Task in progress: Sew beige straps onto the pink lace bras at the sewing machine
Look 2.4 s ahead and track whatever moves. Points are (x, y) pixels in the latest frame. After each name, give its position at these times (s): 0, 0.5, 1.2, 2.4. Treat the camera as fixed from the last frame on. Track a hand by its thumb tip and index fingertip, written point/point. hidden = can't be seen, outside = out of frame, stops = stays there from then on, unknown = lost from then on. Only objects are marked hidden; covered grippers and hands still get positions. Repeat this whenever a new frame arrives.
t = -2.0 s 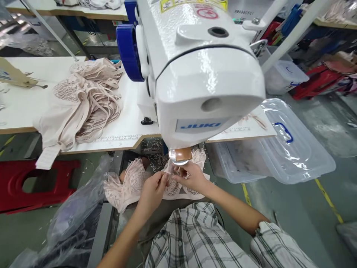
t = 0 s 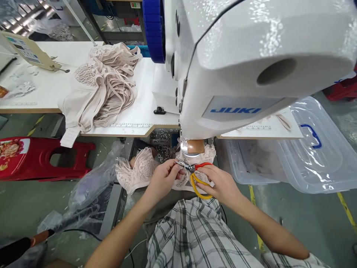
pink lace bra: (187, 181) (189, 177) (182, 180) (198, 175)
red and yellow scissors: (195, 176) (219, 178) (192, 177) (250, 111)
left hand: (181, 164)/(183, 170) (173, 163)/(178, 165) (176, 161)/(178, 168) (188, 165)/(184, 171)
right hand: (197, 181)/(195, 172) (223, 183)/(220, 172) (193, 183)/(190, 172) (205, 187)/(198, 173)

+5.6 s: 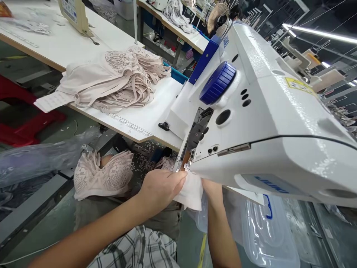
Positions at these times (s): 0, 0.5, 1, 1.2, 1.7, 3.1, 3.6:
pink lace bra: (189, 191) (191, 192) (206, 203) (201, 215) (201, 220) (196, 256) (195, 245)
left hand: (184, 177)/(183, 178) (187, 178)/(186, 177) (195, 208)/(193, 196) (189, 218)/(187, 216) (187, 219)/(183, 218) (207, 241)/(188, 242) (207, 214)/(187, 218)

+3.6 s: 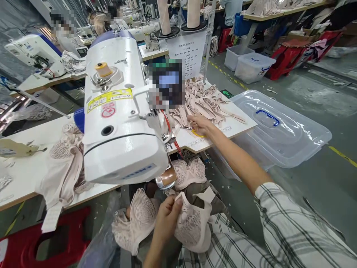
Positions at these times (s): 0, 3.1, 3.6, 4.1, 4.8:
pink lace bra: (191, 223) (175, 214) (177, 204) (178, 195) (181, 186)
left hand: (182, 197)/(182, 208) (162, 184)/(165, 176) (161, 185)/(163, 176) (160, 185)/(164, 179) (162, 184)/(165, 181)

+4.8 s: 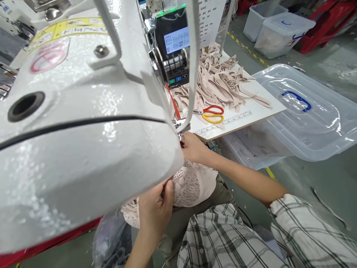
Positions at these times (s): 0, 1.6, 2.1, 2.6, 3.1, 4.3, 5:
pink lace bra: (192, 185) (203, 181) (193, 181) (187, 181) (189, 179) (170, 239) (168, 207)
beige strap: hidden hidden hidden hidden hidden (152, 218) (141, 216)
left hand: (169, 182)/(173, 176) (188, 182)/(181, 166) (174, 180)/(162, 166) (179, 177)/(162, 167) (184, 178)/(163, 167) (57, 229)/(55, 241) unknown

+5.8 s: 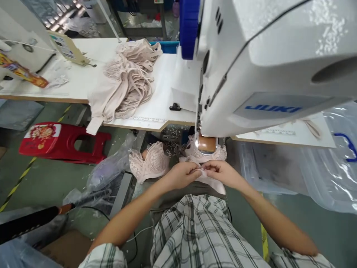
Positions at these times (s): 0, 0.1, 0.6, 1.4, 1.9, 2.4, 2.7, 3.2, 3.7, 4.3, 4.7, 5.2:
pink lace bra: (208, 179) (207, 177) (210, 178) (185, 162) (193, 165) (196, 167) (195, 163) (199, 168) (199, 165) (207, 163) (206, 165) (209, 166)
beige strap: (202, 170) (201, 169) (202, 169) (195, 164) (207, 163) (204, 164) (206, 168) (208, 167) (209, 166) (220, 167) (219, 168) (221, 165)
left hand: (202, 172)/(192, 178) (201, 171)/(193, 177) (203, 170)/(193, 175) (195, 162)/(195, 163) (202, 171)/(202, 169) (205, 164)/(206, 160) (207, 170)/(206, 165) (210, 169)/(209, 168) (209, 167)/(207, 169) (221, 173)/(220, 173) (218, 171)/(214, 173) (223, 166)/(216, 164)
right hand: (202, 169)/(201, 172) (203, 170)/(201, 172) (203, 168)/(203, 172) (198, 164)/(199, 164) (210, 166)/(210, 166) (207, 165)/(202, 165) (206, 168)/(205, 168) (208, 170)/(207, 171) (210, 168)/(208, 169) (219, 173)/(222, 170) (217, 172)/(215, 171) (218, 167)/(216, 169)

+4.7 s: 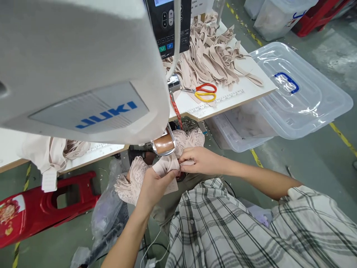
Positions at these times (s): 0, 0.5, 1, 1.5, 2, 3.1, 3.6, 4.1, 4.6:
pink lace bra: (167, 168) (169, 168) (158, 177) (142, 155) (143, 158) (139, 170) (136, 176) (133, 184) (131, 181)
beige strap: (181, 164) (181, 160) (172, 157) (167, 140) (178, 137) hidden hidden hidden hidden
left hand: (178, 169)/(178, 171) (180, 163)/(176, 162) (113, 204)/(123, 159) (162, 163)/(165, 149) (167, 162)/(163, 143) (166, 156)/(160, 138) (167, 156)/(158, 136) (173, 153)/(164, 132) (170, 154)/(161, 135)
right hand: (181, 168)/(180, 168) (178, 164)/(180, 167) (168, 165)/(167, 166) (167, 143)/(175, 142) (167, 138)/(166, 143) unknown

